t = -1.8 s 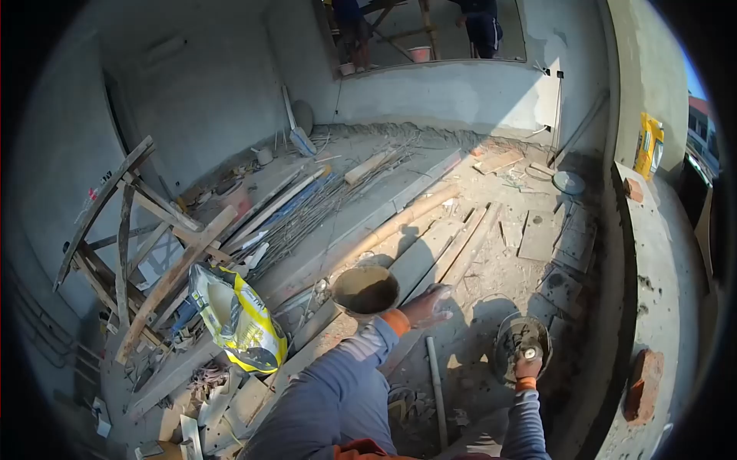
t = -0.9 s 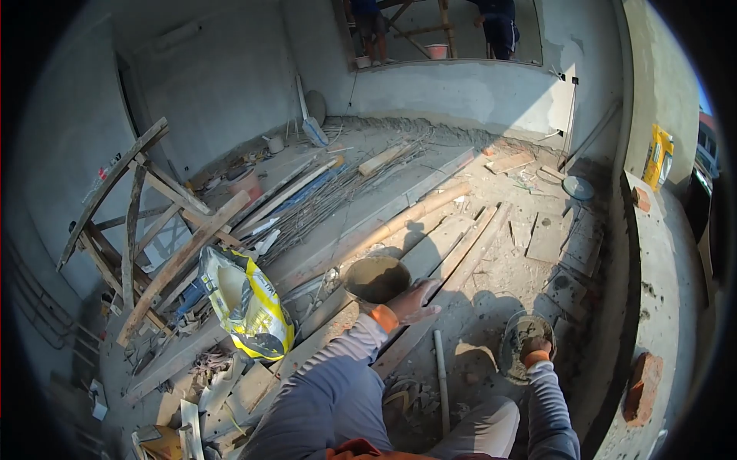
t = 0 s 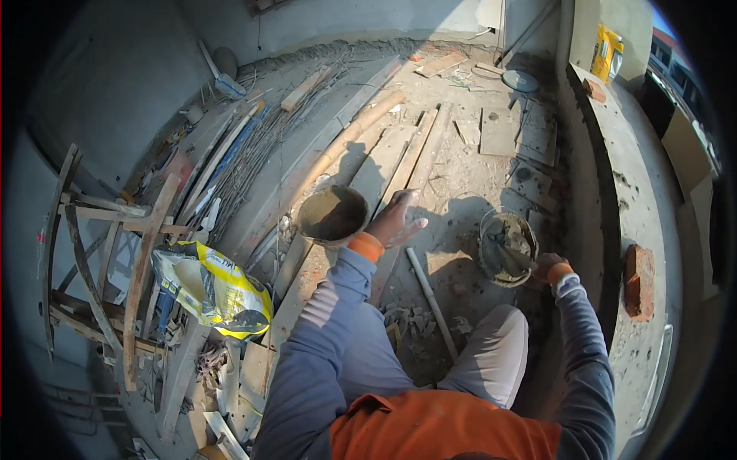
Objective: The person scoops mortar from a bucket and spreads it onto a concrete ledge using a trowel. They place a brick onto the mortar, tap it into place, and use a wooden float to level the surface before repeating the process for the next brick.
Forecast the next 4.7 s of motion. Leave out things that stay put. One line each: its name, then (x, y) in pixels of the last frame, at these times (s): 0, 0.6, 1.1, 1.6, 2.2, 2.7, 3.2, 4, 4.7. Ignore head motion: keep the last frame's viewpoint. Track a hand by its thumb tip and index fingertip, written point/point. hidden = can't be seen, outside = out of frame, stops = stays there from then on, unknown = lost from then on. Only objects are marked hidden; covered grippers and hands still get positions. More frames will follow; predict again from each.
steel trowel with wooden handle: (517, 259) (513, 263) (532, 257) (625, 261) (587, 270) (601, 280) (604, 301) (611, 266) (600, 291)
left hand: (424, 222)/(415, 191) (414, 227)/(405, 196) (436, 222)/(431, 193) (461, 219)/(456, 190) (427, 225)/(421, 197) (435, 224)/(428, 196) (439, 224)/(430, 195) (434, 223)/(422, 191) (444, 227)/(435, 194)
right hand: (531, 267)/(539, 267) (526, 273)/(529, 278) (539, 286)/(547, 276) (617, 290)/(623, 295) (568, 280)/(579, 278) (579, 290)/(589, 286) (577, 308)/(583, 307) (590, 271)/(593, 270) (575, 299)/(587, 300)

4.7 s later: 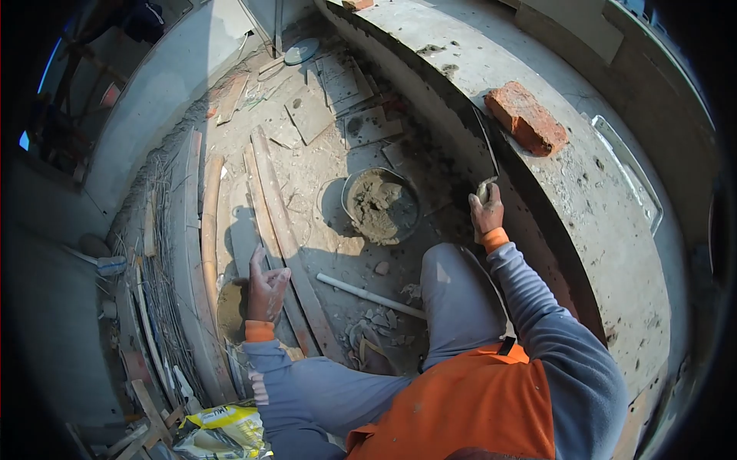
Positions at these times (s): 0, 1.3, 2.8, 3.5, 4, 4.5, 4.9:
steel trowel with wooden handle: (491, 164) (460, 142) (464, 157) (502, 174) (493, 204) (495, 199) (497, 208)
left hand: (286, 270)/(260, 249) (279, 276)/(251, 253) (286, 276)/(257, 251) (300, 257)/(272, 231) (295, 268)/(266, 243) (307, 261)/(278, 234) (303, 262)/(275, 236)
right hand: (473, 195)/(486, 183) (449, 168)/(461, 158) (452, 168)/(454, 174) (490, 190)/(494, 189) (485, 218)/(485, 222) (491, 208)/(483, 210) (493, 219)/(492, 225)

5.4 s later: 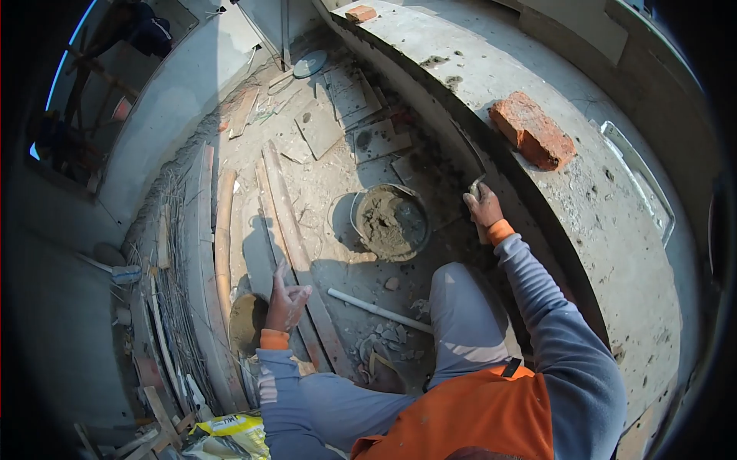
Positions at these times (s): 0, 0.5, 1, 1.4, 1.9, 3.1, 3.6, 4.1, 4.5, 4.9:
steel trowel with wooden handle: (478, 169) (477, 158) (514, 197) (528, 220) (414, 227) (533, 236) (543, 234) (539, 224) (454, 231) (394, 231)
left hand: (307, 288)/(281, 261) (295, 300)/(265, 277) (308, 295)/(279, 269) (308, 293)/(281, 268) (292, 311)/(262, 287) (316, 281)/(288, 255) (311, 281)/(284, 256) (314, 281)/(287, 255) (301, 288)/(274, 263) (291, 300)/(259, 275)
right hand: (466, 195)/(472, 190) (459, 181)/(471, 173) (492, 223)/(497, 218) (502, 242)/(508, 238) (443, 223)/(444, 221) (510, 261)/(512, 258) (522, 259)/(520, 253) (515, 250)/(515, 245) (448, 262)/(453, 264) (410, 239)/(409, 232)

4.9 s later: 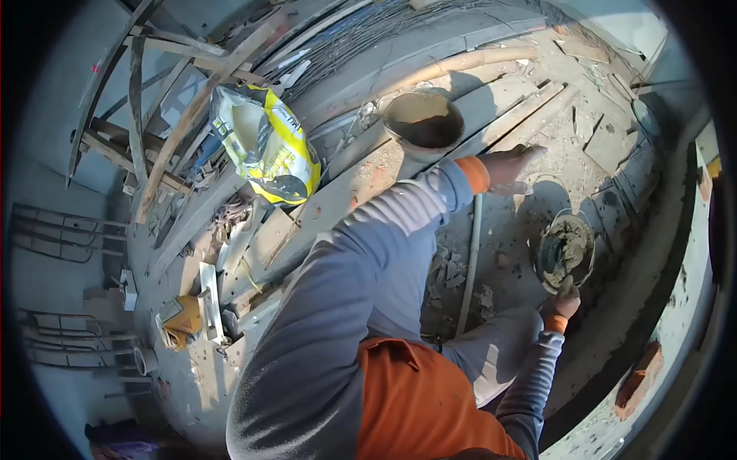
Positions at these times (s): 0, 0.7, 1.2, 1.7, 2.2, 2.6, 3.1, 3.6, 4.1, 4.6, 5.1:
steel trowel with wooden handle: (570, 267) (565, 281) stops
long wooden float: (263, 310) (263, 310) (263, 310) (257, 283) (250, 238) (246, 179) (505, 54) (637, 358) (581, 394) (586, 391) (615, 358)
red clay brick: (638, 379) (638, 379) (638, 379) (638, 379) (644, 375) (641, 372) (617, 413) (595, 437) (596, 437) (610, 420) (609, 422)
left hand: (529, 192)/(542, 149) (548, 159)/(557, 141) (298, 231)/(293, 220) unknown
right hand: (564, 283)/(567, 280) (623, 313)/(633, 305) (605, 434)/(610, 434) (609, 432)/(605, 438) (642, 383)/(658, 383) (638, 374)/(660, 370) (617, 416)/(636, 412) (589, 443)/(610, 443) (591, 438)/(616, 437) (606, 422)/(631, 415) (608, 420)/(633, 413)

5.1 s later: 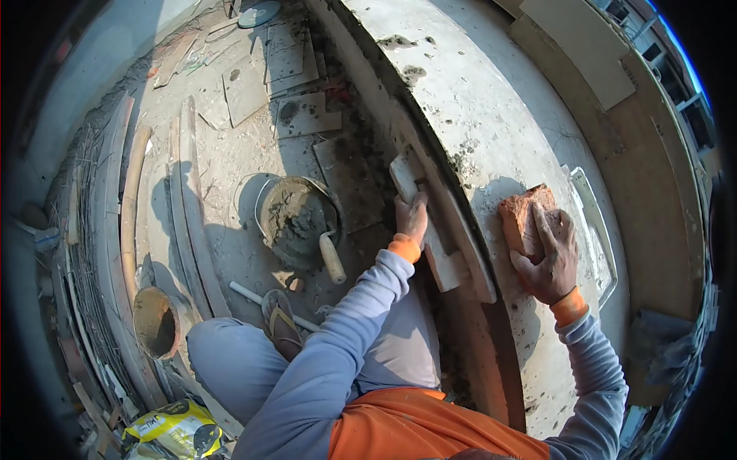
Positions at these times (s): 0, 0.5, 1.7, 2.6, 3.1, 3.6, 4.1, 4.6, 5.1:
long wooden float: (438, 213) (459, 265) (437, 208) (437, 212) (443, 221) (410, 153) (424, 181) (432, 212) (439, 239)
left hand: (422, 194)/(414, 194) (451, 259)/(437, 249) (427, 204)/(418, 197) (432, 211)/(422, 202) (435, 224)/(426, 215) (403, 145)/(398, 146) (409, 165)/(409, 164) (420, 197)/(416, 197) (428, 221)/(425, 216)

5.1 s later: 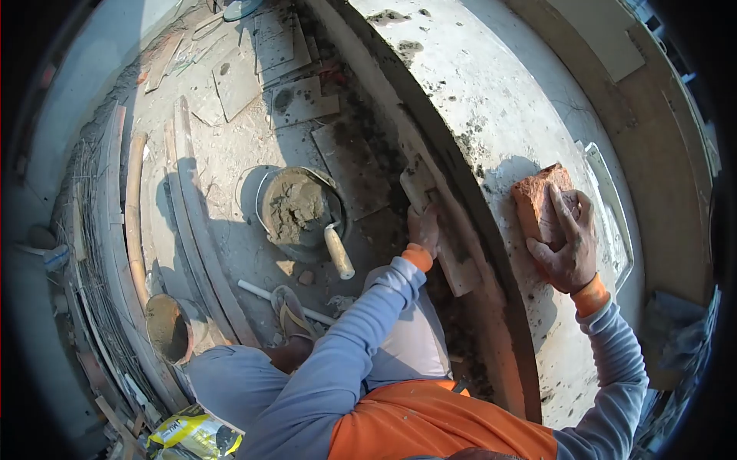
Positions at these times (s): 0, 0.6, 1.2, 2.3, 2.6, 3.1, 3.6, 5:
long wooden float: (449, 224) (448, 217) (438, 177) (136, 247) (146, 248) (152, 247) (154, 244) (174, 285)
red clay brick: (545, 207) (547, 206) (546, 206) (559, 200) (551, 199) stops
left hand: (437, 206)/(433, 200) (434, 202)/(434, 201) (427, 162)/(422, 164) (134, 244)/(113, 248) (144, 253)/(122, 250) (152, 253)/(130, 246) (157, 252)/(133, 244) (167, 273)/(156, 261)
right hand: (538, 245)/(554, 188) (539, 244)/(553, 188) (537, 244)/(552, 190) (530, 249)/(553, 198) (531, 251)/(556, 197) (449, 183)/(471, 160) (456, 172)/(469, 149) (528, 216)/(542, 182)

